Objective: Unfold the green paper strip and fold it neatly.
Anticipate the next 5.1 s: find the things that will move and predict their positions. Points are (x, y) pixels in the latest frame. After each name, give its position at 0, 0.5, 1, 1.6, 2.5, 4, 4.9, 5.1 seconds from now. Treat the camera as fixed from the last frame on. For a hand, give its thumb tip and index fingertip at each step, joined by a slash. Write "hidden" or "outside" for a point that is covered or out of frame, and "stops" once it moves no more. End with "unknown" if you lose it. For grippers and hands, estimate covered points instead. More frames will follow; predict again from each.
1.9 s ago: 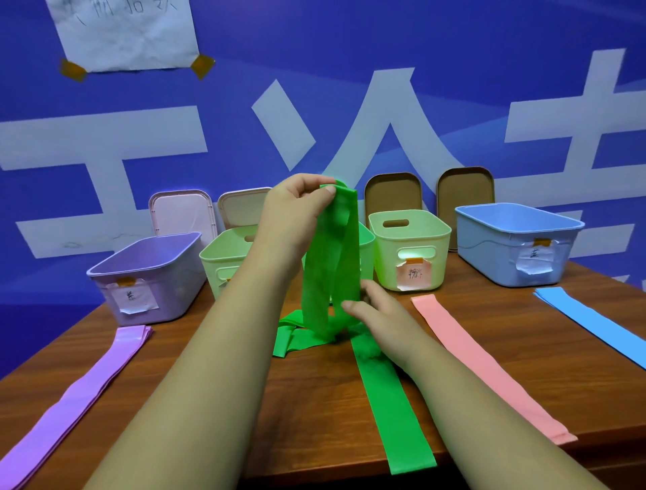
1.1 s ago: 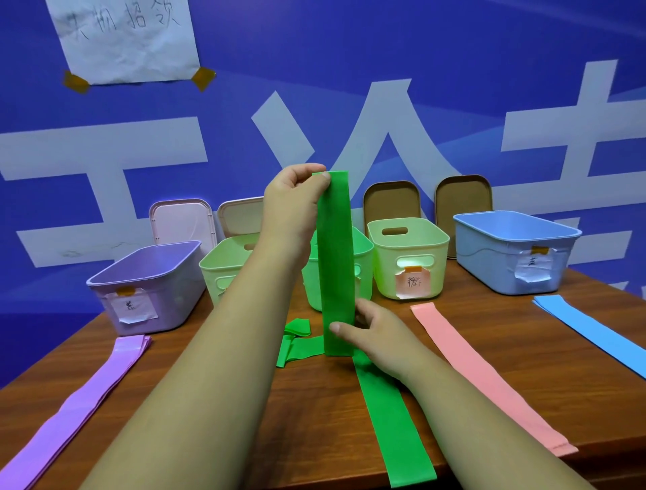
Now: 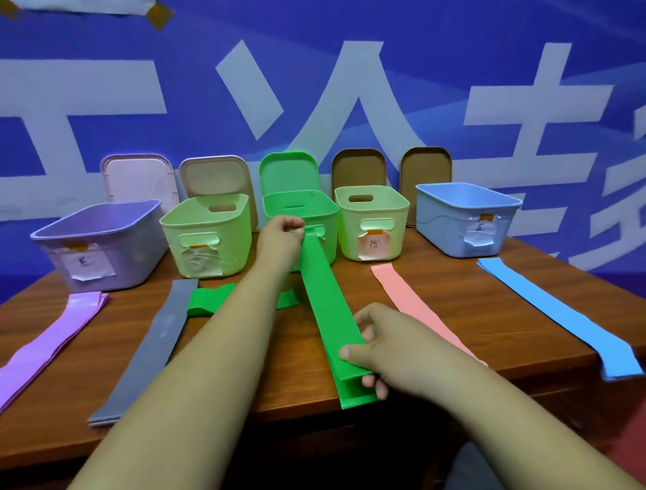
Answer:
green strip: (327, 301) (340, 330) (341, 337) (340, 336) (339, 344) stops
green strip: (258, 291) (258, 291) (258, 291) (258, 291) (261, 278) (294, 287) (316, 278) (319, 272)
left hand: (301, 230)/(303, 224) (321, 266)/(326, 265) (313, 269)/(320, 270) (315, 269)/(318, 268) (247, 271)/(254, 264) (308, 263)/(311, 272) (314, 260)/(319, 257) (319, 269)/(314, 254)
right hand: (341, 348)/(348, 317) (344, 372)/(356, 341) (346, 373)/(360, 344) (342, 364)/(358, 336) (319, 278)/(320, 291) (302, 276)/(311, 287) (347, 261)/(336, 259) (350, 259)/(347, 253)

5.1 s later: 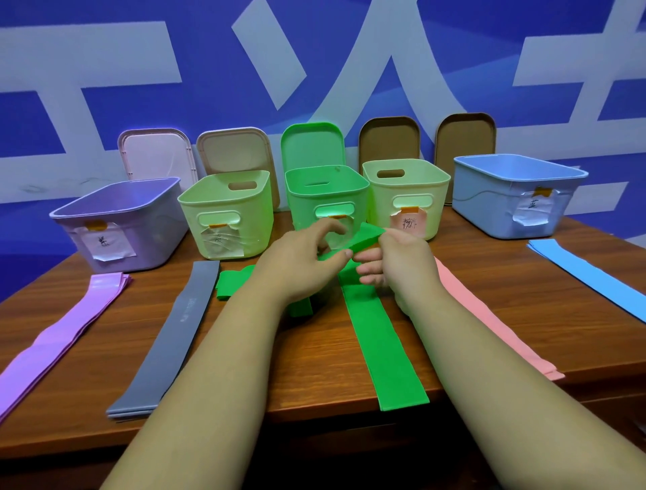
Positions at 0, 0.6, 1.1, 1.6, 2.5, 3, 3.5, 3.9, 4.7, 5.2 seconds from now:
green strip: (350, 255) (343, 251) (340, 281) (341, 280) (343, 250) (340, 199) (328, 207) (358, 254) (372, 312) (366, 320)
left hand: (351, 251)/(344, 234) (343, 241)/(325, 240) (346, 245)/(342, 266) (356, 250)/(326, 234) (343, 180)/(336, 177) (345, 69)/(339, 87) (311, 71)/(307, 85) (334, 149)/(323, 162) (351, 243)/(349, 243) (345, 251)/(346, 250)
right hand: (383, 239)/(379, 233) (385, 241)/(371, 232) (389, 221)/(371, 216) (372, 231)/(365, 247) (363, 220)/(352, 223) (366, 204)/(338, 225) (336, 241)/(325, 252) (376, 291)/(384, 308) (382, 339)/(389, 321) (373, 343)/(388, 315)

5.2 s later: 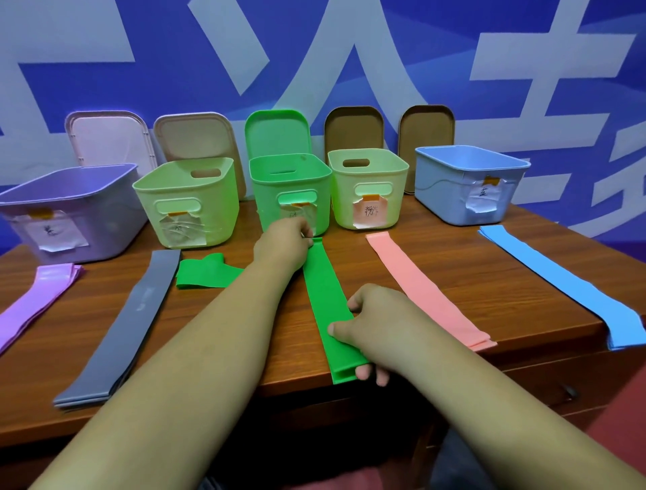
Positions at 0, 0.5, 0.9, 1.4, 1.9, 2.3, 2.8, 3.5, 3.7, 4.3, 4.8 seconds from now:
green strip: (327, 303) (328, 306) (332, 315) stops
green strip: (208, 272) (208, 272) (208, 272) (211, 276) (212, 275) (219, 278) (218, 278) (214, 270) (222, 255) (289, 243) (257, 272)
left hand: (309, 238)/(309, 237) (313, 233)/(302, 230) (236, 261)/(250, 252) (227, 274)/(242, 264) (232, 267)/(242, 262) (232, 271)/(244, 269) (230, 271)/(243, 266) (226, 258)/(236, 256) (252, 243)/(259, 241) (305, 236)/(308, 237) (295, 242)/(301, 241)
right hand: (328, 323)/(346, 297) (328, 318)/(356, 305) (309, 255)/(315, 273) (314, 250)/(314, 266) (316, 248)/(315, 264) (317, 248)/(313, 263) (317, 249)/(312, 263) (315, 249)/(311, 262) (311, 249)/(308, 261) (301, 246)/(308, 266) (298, 255)/(304, 277)

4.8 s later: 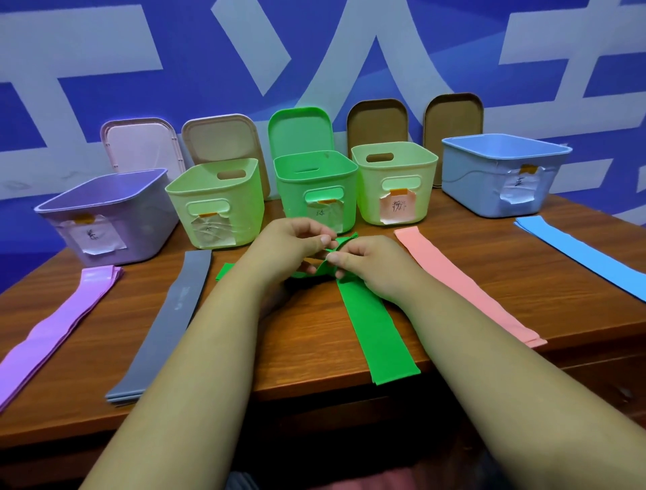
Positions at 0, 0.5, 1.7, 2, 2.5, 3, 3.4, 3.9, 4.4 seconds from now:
green strip: (321, 266) (320, 268) (313, 272) (316, 267) (316, 270) (320, 248) (315, 246) (319, 237) (318, 241)
left hand: (325, 239)/(331, 238) (329, 254)/(332, 237) (319, 258)/(332, 242) (319, 252)/(328, 239) (324, 257)/(332, 245) (292, 228)/(296, 242) (293, 212)/(307, 213) (293, 239)/(309, 210) (298, 231)/(292, 222)
right hand: (330, 252)/(336, 274) (330, 249)/(334, 271) (329, 256)/(334, 275) (325, 258)/(335, 277) (325, 261)/(329, 281) (347, 253)/(344, 266) (347, 245)/(351, 261) (372, 229)/(367, 242) (380, 229)/(373, 242)

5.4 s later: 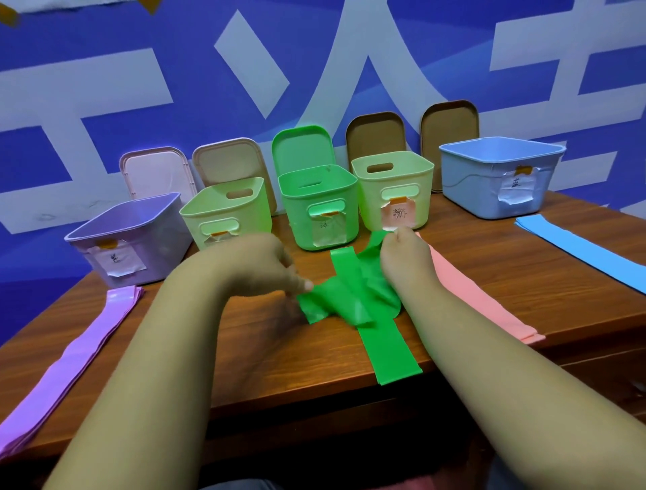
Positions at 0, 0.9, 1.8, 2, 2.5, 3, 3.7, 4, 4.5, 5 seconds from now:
green strip: (353, 288) (349, 281) (355, 281) (347, 271) (327, 183) (328, 178) (344, 220) (355, 273) (365, 307) (366, 309)
left hand: (316, 280)/(290, 292) (314, 295)/(327, 279) (355, 246)/(360, 246) (338, 209)/(342, 209) (298, 57)/(309, 56) (286, 58)/(298, 49) (295, 131)/(303, 125) (321, 196)/(327, 196) (326, 243)/(335, 241) (327, 246)/(336, 242)
right hand: (396, 236)/(391, 247) (406, 231)/(397, 238) (386, 236)/(379, 245) (379, 231)/(370, 238) (355, 196)/(339, 206) (341, 182)/(333, 196) (368, 255)/(377, 277) (369, 292)/(374, 293) (376, 314)/(383, 303) (369, 322)/(384, 304)

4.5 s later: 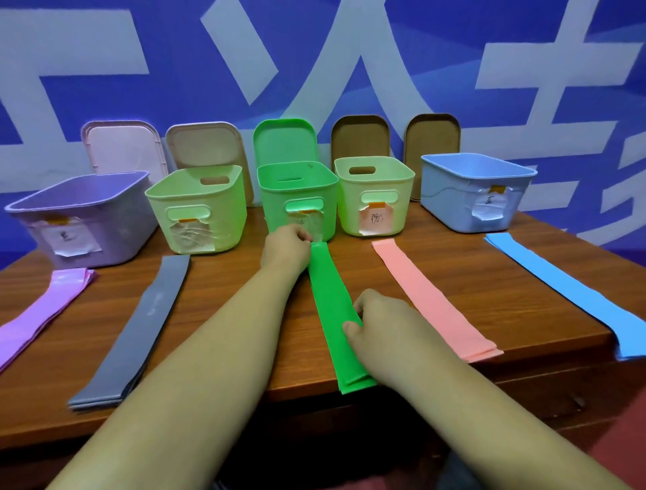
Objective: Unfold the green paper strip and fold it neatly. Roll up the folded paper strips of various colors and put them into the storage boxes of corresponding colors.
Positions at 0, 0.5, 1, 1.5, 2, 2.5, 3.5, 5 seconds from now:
green strip: (334, 310) (334, 312) (334, 313) (325, 291) stops
stack of purple strips: (35, 316) (35, 316) (35, 316) (35, 316) (13, 340) outside outside outside
left hand: (301, 240)/(310, 240) (301, 244)/(311, 241) (300, 247)/(303, 242) (302, 254)/(302, 242) (189, 240)/(192, 250) (48, 295)/(42, 289) (44, 296)/(52, 282) (30, 291)/(39, 282)
right hand: (344, 319)/(352, 308) (337, 326)/(353, 309) (335, 329)/(354, 312) (328, 302)/(344, 302) (193, 288)/(208, 296) (100, 279)/(105, 290) (81, 259)/(80, 251) (43, 316)/(27, 323)

